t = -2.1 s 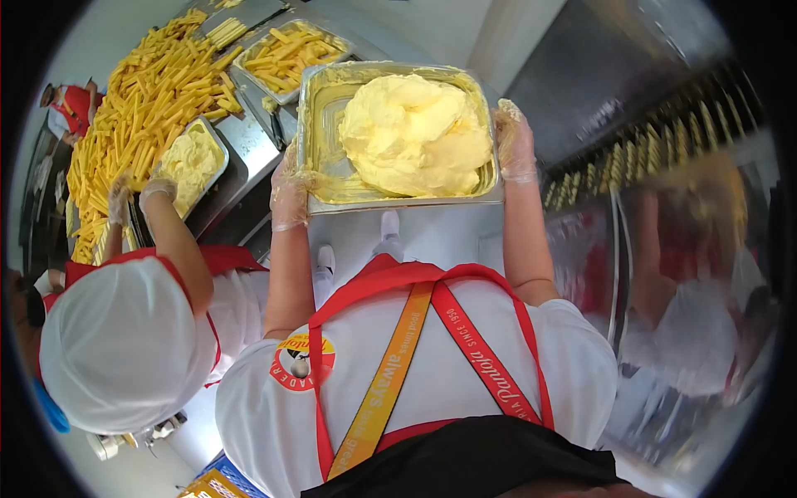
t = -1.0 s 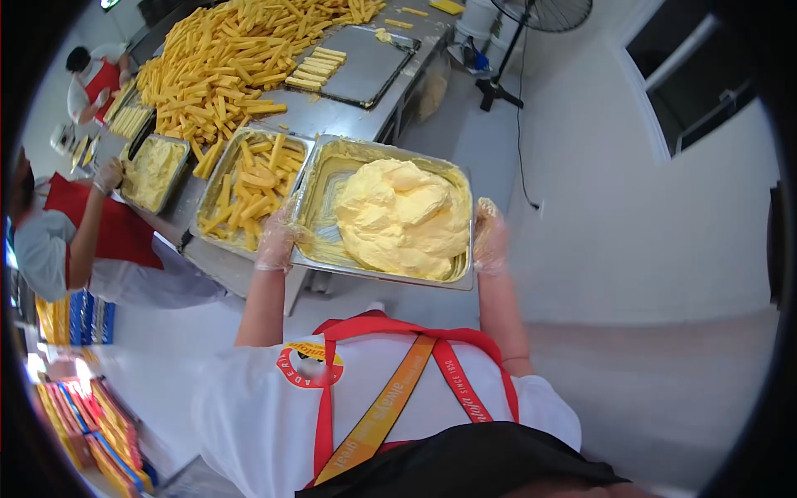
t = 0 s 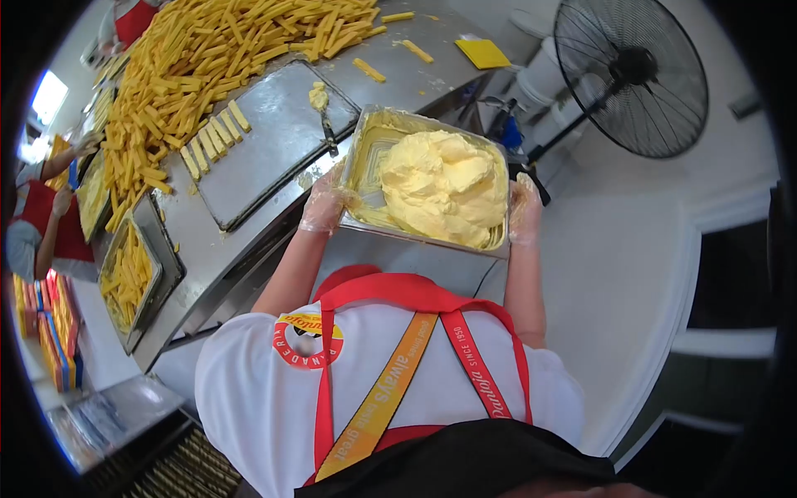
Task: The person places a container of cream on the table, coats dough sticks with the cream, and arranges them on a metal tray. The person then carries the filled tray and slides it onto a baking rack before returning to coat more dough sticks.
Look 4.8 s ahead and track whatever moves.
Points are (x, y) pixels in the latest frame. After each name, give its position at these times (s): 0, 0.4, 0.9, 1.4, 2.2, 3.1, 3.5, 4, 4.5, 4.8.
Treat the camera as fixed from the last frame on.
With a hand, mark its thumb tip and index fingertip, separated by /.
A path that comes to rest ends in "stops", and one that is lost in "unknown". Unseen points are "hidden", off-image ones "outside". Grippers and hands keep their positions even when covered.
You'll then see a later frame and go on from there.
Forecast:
metal container of cream: (427, 181) (405, 114) (390, 90) stops
black-handled spatula: (325, 121) (325, 121) (325, 121) (325, 121) (316, 167) (378, 61) (377, 63) (396, 76) (402, 52) (405, 45)
yellow dough stick: (417, 51) (417, 51) (417, 51) (416, 19) hidden hidden hidden hidden hidden hidden
yellow dough stick: hidden hidden hidden hidden hidden (305, 81) (293, 83) (358, 97) (367, 109) (363, 105)
left hand: (355, 199)/(357, 161) (342, 163)/(333, 136) (346, 162)/(323, 143) (339, 152)/(302, 149) (257, 235)/(239, 231) (304, 104)/(294, 104) (281, 119)/(273, 111) (340, 135)/(332, 125) stops
right hand: (522, 181)/(515, 179) (480, 97)/(471, 99) (430, 64)/(425, 71) (402, 44)/(406, 42) (317, 193)/(304, 195) (372, 100)/(371, 95) (365, 108)/(363, 101) (385, 124)/(381, 118) (381, 90)/(379, 90) (381, 86)/(378, 86)

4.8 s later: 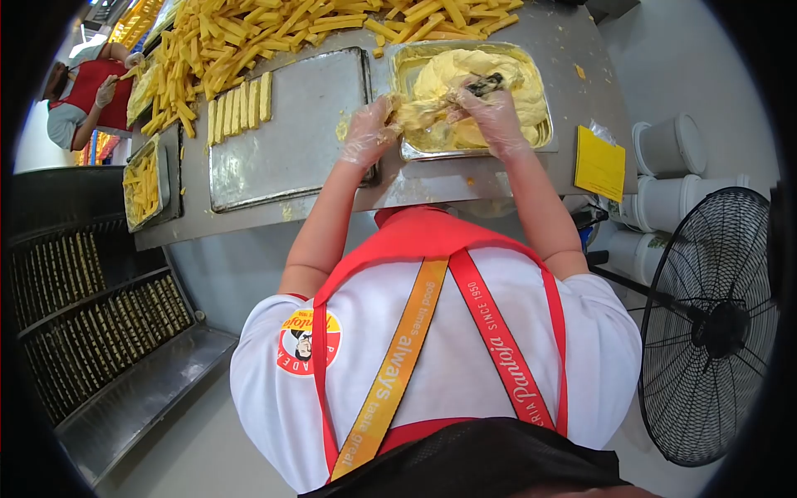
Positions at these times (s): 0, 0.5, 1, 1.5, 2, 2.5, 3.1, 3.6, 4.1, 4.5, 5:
black-handled spatula: (471, 90) (479, 90) (477, 104) (446, 129) (477, 93) (445, 118) (477, 94) (477, 101) (490, 96) (485, 87) (495, 104)
yellow dough stick: (421, 110) (417, 113) (288, 95) (282, 91) (276, 96) stops
yellow dough stick: hidden hidden hidden hidden hidden (233, 64) (419, 117) (424, 110) (424, 116) (428, 120) (298, 103)
left hand: (402, 118)/(397, 102) (408, 115)/(403, 112) (303, 112)/(295, 108) (296, 109)/(283, 112) (239, 84)/(227, 83) (236, 68)/(232, 62) (408, 124)/(404, 108) (403, 118)/(396, 106) (404, 125)/(399, 115) (398, 136)/(408, 127) (301, 129)/(295, 136)
right hand: (461, 90)/(460, 88) (470, 93)/(473, 88) (471, 107)/(477, 104) (451, 131)/(455, 123) (477, 106)/(480, 97) (451, 119)/(455, 113) (473, 96)/(478, 84) (472, 97)/(472, 89) (479, 98)/(481, 90) (473, 86)/(476, 85) (487, 103)/(491, 100)

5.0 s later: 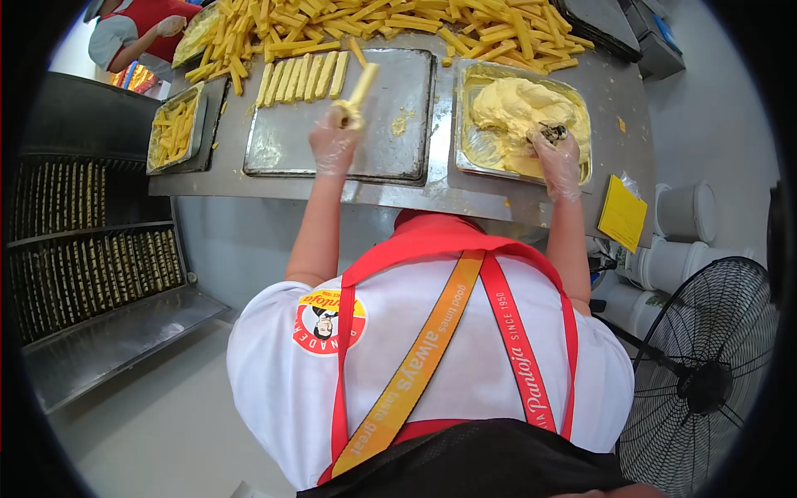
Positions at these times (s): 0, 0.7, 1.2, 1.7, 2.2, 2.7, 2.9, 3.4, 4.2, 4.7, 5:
black-handled spatula: (548, 134) (516, 154) (532, 125) (505, 148) (538, 121) (520, 125) (535, 126) (541, 134) (528, 143) (523, 151) (523, 154)
yellow dough stick: (362, 86) (350, 73) stops
yellow dough stick: (357, 52) (357, 52) (363, 54) (423, 79) (479, 136) (480, 128) (480, 134) (391, 77) (367, 69) stops
left hand: (353, 113)/(346, 118) (351, 98)/(341, 97) (384, 75)/(380, 72) (397, 91)/(397, 81) (452, 135)/(454, 121) (451, 133)/(449, 123) (452, 131)/(448, 124) (380, 95)/(375, 94) (372, 81)/(367, 78) (367, 71)/(359, 67) (327, 57)/(320, 56)
right hand: (534, 133)/(538, 131) (509, 150)/(515, 146) (521, 127)/(525, 124) (495, 150)/(496, 142) (523, 122)/(525, 115) (523, 123)/(520, 118) (524, 124)/(526, 117) (530, 132)/(530, 130) (514, 140)/(517, 134) (508, 148)/(516, 139) (510, 149)/(516, 141)

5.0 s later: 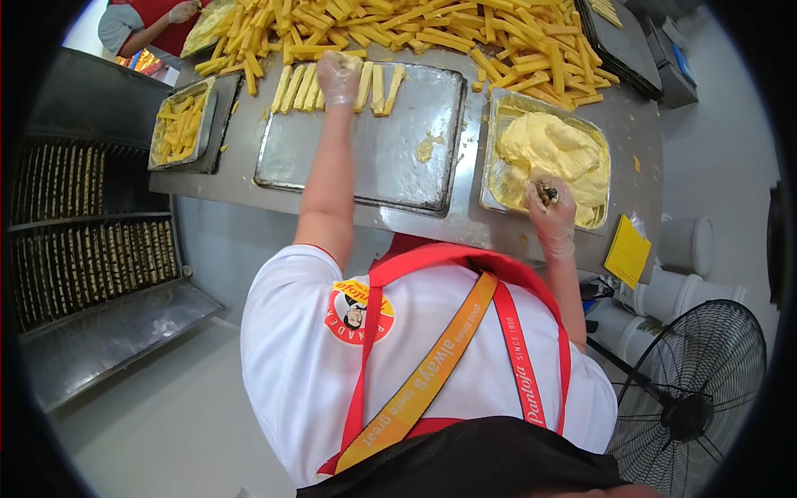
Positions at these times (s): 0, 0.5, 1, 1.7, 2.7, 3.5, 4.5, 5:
black-handled spatula: (545, 193) (562, 173) (527, 182) (564, 159) (559, 157) (563, 171) (529, 154) (532, 161)
yellow dough stick: hidden (349, 53) (404, 52) (516, 171) (513, 171) (404, 90) stops
left hand: (349, 63)/(342, 61) (333, 58)/(332, 52) (381, 54)/(380, 46) (493, 167)/(486, 159) (480, 172)/(488, 164) (397, 108)/(388, 110) (467, 63)/(473, 59) (467, 80)/(469, 67)
right hand: (534, 187)/(540, 179) (543, 172)/(547, 170) (519, 175)/(524, 166) (554, 159)/(556, 151) (557, 155)/(553, 150) (551, 171)/(553, 168) (516, 154)/(519, 154) (522, 158)/(531, 149)

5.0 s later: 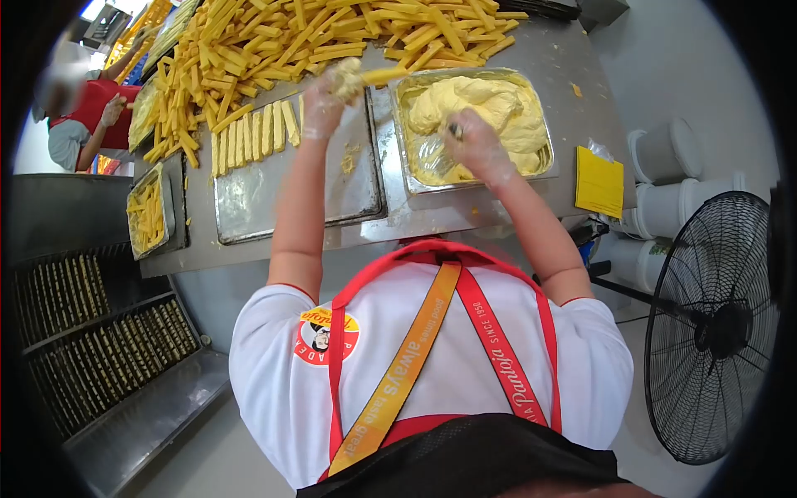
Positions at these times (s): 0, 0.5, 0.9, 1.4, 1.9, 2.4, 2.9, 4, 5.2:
black-handled spatula: (453, 131) (479, 133) (479, 113) (479, 118) (487, 124) (474, 142) (447, 131) (481, 126) (481, 114)
yellow dough stick: (380, 76) (422, 142) (420, 141) (417, 137) (331, 106) (323, 110) stops
left hand: (359, 82)/(359, 70) (409, 152)/(401, 133) (406, 150)/(394, 136) (404, 146)/(398, 137) (332, 131)/(324, 128) (338, 122)/(317, 114) (388, 73)/(383, 70) (411, 153)/(403, 135) (402, 164)/(407, 151)
right hand: (441, 132)/(448, 119) (467, 147)/(467, 139) (468, 115)/(466, 110) (470, 118)/(472, 114) (476, 127)/(477, 124) (460, 147)/(460, 140) (438, 133)/(445, 125) (479, 126)/(478, 120) (473, 113)/(475, 107)

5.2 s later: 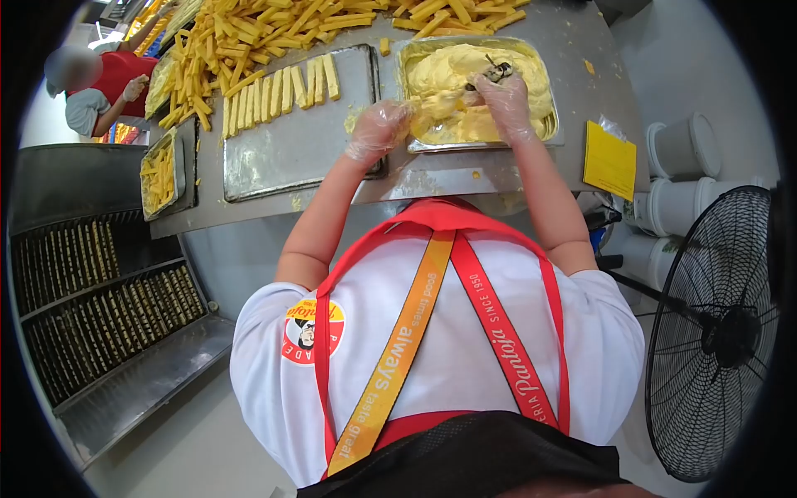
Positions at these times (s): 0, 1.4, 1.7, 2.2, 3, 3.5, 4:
black-handled spatula: (483, 78) (466, 99) (479, 73) (439, 122) (470, 79) (481, 83) (482, 82)
yellow dough stick: (428, 105) (341, 64) stops
yellow dough stick: hidden hidden hidden (399, 19) (420, 97) (418, 105) (426, 103)
left hand: (405, 126)/(409, 114) (366, 69)/(341, 65) (419, 38)/(410, 36) (392, 34)/(383, 24) (407, 111)/(401, 88) (405, 107)/(398, 98) (406, 112)/(402, 104)
right hand: (475, 76)/(477, 71) (458, 99)/(464, 93) (464, 78)/(469, 72) (434, 119)/(437, 109) (468, 78)/(465, 77) (470, 84)/(472, 76) (475, 78)/(475, 78)

